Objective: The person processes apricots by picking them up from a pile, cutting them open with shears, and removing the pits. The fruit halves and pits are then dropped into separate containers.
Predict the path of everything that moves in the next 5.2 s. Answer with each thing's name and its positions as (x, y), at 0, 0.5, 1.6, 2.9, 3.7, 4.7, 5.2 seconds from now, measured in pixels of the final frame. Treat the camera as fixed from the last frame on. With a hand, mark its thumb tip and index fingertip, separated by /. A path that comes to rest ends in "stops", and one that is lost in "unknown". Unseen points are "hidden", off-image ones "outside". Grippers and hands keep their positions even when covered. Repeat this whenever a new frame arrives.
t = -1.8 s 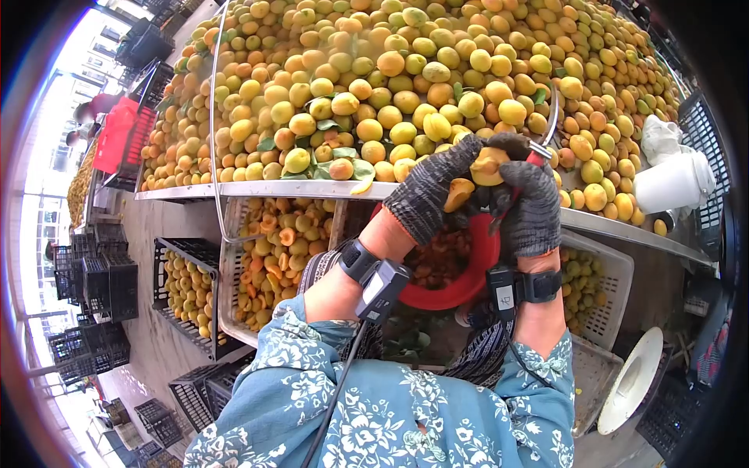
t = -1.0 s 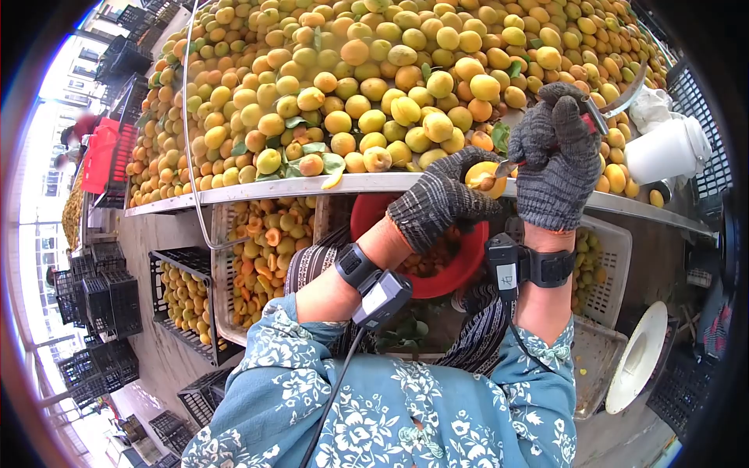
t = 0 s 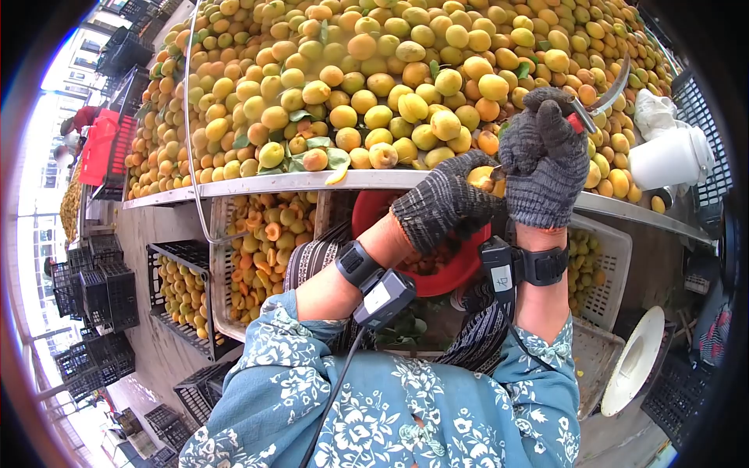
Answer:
curved knife with red handle: (582, 118) (564, 111) (564, 126) (510, 134) (548, 101) (602, 132) (533, 122)
split orange apricot: (485, 180) (486, 188) (490, 192) (410, 139) hidden hidden hidden
large yellow apricot: hidden hidden hidden hidden hidden (551, 128) (450, 123)
left hand: (503, 208)/(501, 173) (503, 215)/(503, 176) (501, 212)/(504, 172) (404, 113)/(422, 111) (261, 172)/(266, 161) (477, 128)/(483, 128) (458, 138)/(457, 98)
right hand: (545, 103)/(533, 101) (533, 104)/(524, 109) (545, 111)/(536, 124) (465, 159)/(472, 152) (519, 104)/(522, 101) (574, 138)/(565, 114) (506, 131)/(500, 116)

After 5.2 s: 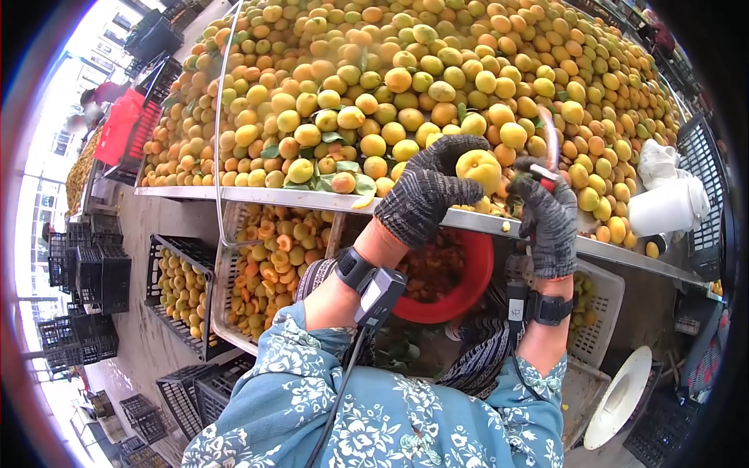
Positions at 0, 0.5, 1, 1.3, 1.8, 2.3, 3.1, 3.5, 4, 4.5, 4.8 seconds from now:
curved knife with red handle: (547, 175) (494, 191) (496, 197) (507, 183) (490, 193) (490, 199) (482, 202) (468, 189) (455, 185) (471, 185) (467, 187)
large yellow apricot: (477, 171) (456, 155) (450, 158) (468, 180) (463, 187) (461, 188) (440, 160) (450, 168) (436, 163) (451, 164) (452, 162)
left hand: (484, 186)/(485, 148) (460, 167)/(463, 131) (468, 195)/(465, 136) (476, 223)/(485, 162) (478, 217)/(470, 167) (475, 213)/(471, 170) (455, 171)/(457, 142) (461, 184)/(460, 150) (438, 153)/(441, 145) (454, 151)/(463, 145) (443, 144)/(450, 139)
right hand: (523, 182)/(519, 167) (495, 195)/(491, 187) (495, 202)/(489, 194) (509, 190)/(505, 178) (480, 201)/(487, 192) (494, 201)/(475, 215) (480, 205)/(475, 202) (461, 201)/(462, 187) (448, 202)/(456, 189) (464, 196)/(469, 185) (457, 201)/(462, 191)

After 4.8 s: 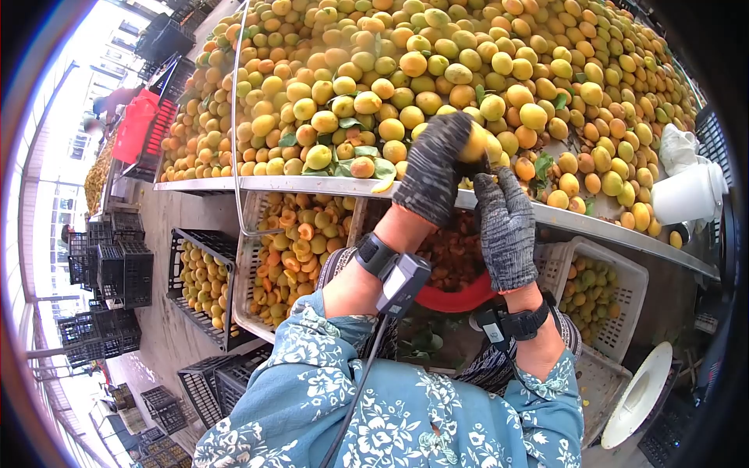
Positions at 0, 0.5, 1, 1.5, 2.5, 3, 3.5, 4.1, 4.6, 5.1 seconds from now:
curved knife with red handle: (488, 167) (506, 159) (494, 167) (482, 162) (491, 163) (486, 163) (486, 163) (472, 161) (473, 160) (493, 154)
left hand: (461, 122)/(469, 119) (484, 132)/(489, 127) (459, 123)/(470, 122) (456, 120)/(472, 126) (458, 119)/(480, 128) (471, 139)/(464, 117) (480, 154)/(480, 128) (452, 136)/(459, 123) (453, 141)/(461, 124) (477, 146)/(473, 123)
right hand: (479, 182)/(483, 172) (495, 174)/(502, 164) (482, 183)/(491, 167) (474, 176)/(485, 157) (484, 174)/(496, 162) (479, 183)/(483, 167) (481, 177)/(483, 164) (466, 173)/(479, 154) (466, 188)/(461, 162) (482, 167)/(493, 155)

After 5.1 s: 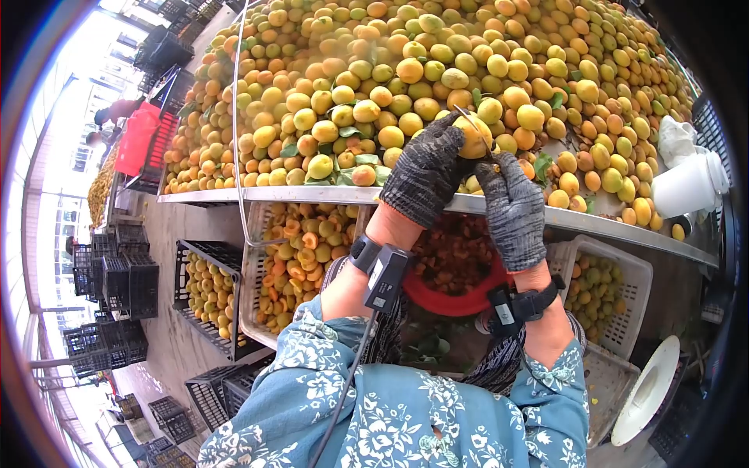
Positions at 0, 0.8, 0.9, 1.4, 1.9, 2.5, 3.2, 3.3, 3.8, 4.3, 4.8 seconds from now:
curved knife with red handle: (490, 157) (477, 154) (473, 154) (460, 154) (462, 158) (465, 161) (466, 170) (464, 169) (465, 165) (477, 164) (507, 147)
large yellow apricot: (472, 137) (452, 132) (450, 130) (450, 136) (457, 141) (457, 142) (453, 155) (452, 155) (460, 154) (457, 151) (479, 163)
left hand: (475, 150)/(469, 128) (467, 141)/(457, 108) (464, 136)/(458, 108) (431, 120)/(441, 116) (452, 143)/(457, 131) (465, 141)/(464, 143) (441, 125)/(447, 129) (446, 127)/(449, 130) (461, 134)/(462, 134) (446, 124)/(451, 125) (469, 132)/(486, 137)
right hand: (481, 170)/(491, 158) (469, 168)/(477, 152) (467, 168)/(474, 153) (456, 167)/(468, 148) (462, 178)/(461, 162) (467, 191)/(461, 172) (463, 184)/(474, 163) (462, 183)/(472, 162) (463, 186)/(462, 171) (476, 182)/(477, 173) (486, 163)/(494, 142)

